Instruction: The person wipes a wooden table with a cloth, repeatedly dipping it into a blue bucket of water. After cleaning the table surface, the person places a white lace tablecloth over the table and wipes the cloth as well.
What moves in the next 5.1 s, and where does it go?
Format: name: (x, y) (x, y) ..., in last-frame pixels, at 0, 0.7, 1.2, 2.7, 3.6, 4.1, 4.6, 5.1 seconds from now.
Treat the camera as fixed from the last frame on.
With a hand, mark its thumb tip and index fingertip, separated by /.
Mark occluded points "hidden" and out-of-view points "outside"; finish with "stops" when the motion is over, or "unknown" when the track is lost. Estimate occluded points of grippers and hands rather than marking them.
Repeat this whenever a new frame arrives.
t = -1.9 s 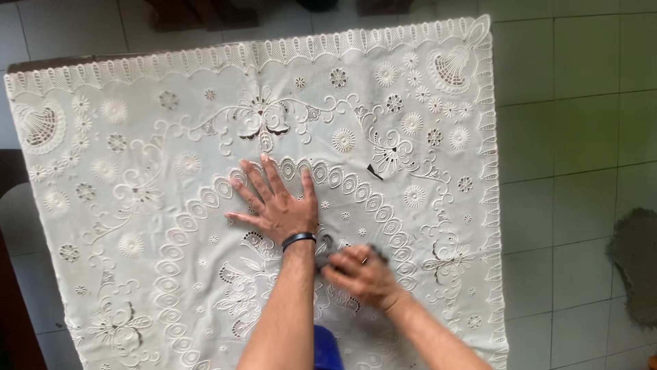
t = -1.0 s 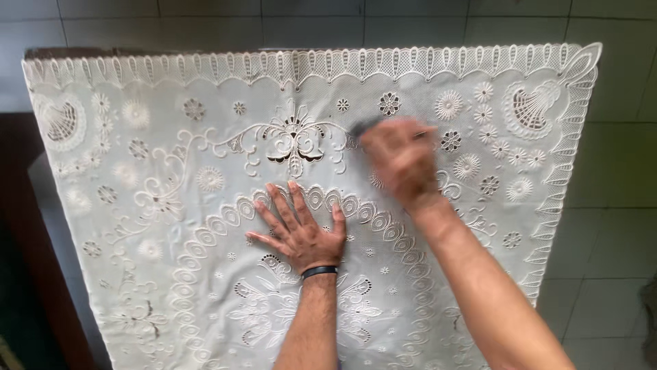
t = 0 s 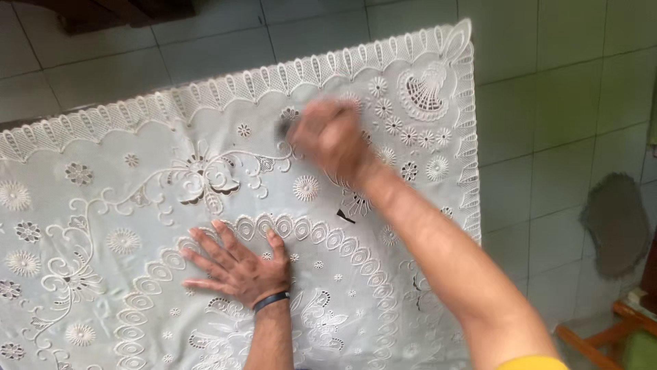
gray wiping cloth: (303, 126) (323, 159) (448, 45) (388, 179) (415, 165) (411, 131) (301, 175) (355, 175)
right hand: (310, 125)/(313, 122) (352, 121)/(350, 121) (424, 66)/(430, 66) (405, 134)/(414, 127) (409, 167)/(408, 171) (386, 155)/(396, 141) (302, 225)/(298, 184) (340, 225)/(349, 179)

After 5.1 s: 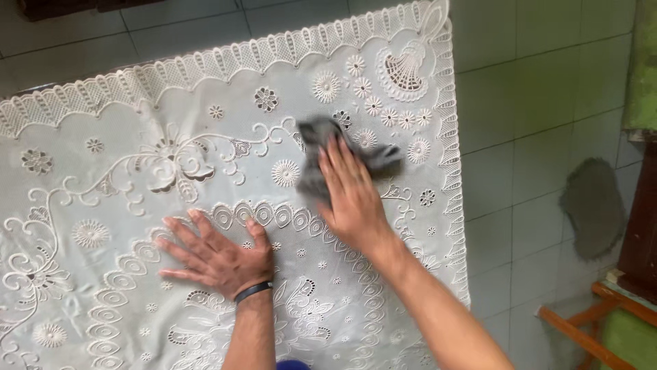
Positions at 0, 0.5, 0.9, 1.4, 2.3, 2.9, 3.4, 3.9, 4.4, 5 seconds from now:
gray wiping cloth: (334, 157) (385, 181) (421, 87) (428, 149) (413, 256) outside outside outside outside outside
left hand: (244, 218)/(188, 210) (244, 218)/(189, 209) (244, 219)/(189, 208) (244, 217)/(190, 208) (240, 209)/(189, 201) (261, 217)/(194, 202) (276, 234)/(201, 195) (276, 235)/(207, 194) stops
right hand: (321, 209)/(327, 161) (356, 205)/(383, 164) (395, 130)/(425, 93) (403, 184)/(418, 152) (412, 277)/(421, 260) outside outside outside outside outside

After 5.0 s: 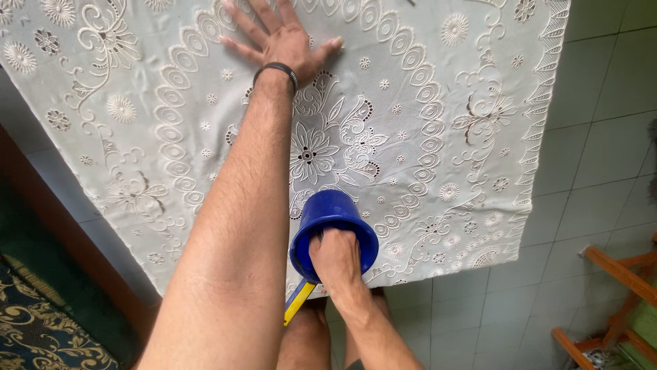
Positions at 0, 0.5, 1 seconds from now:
gray wiping cloth: (343, 271) (352, 270) (464, 118)
left hand: (339, 50)/outside (338, 51)/outside (377, 49)/(326, 27)
right hand: (316, 236)/(322, 242) (348, 271)/(373, 237) (442, 130)/(455, 96)

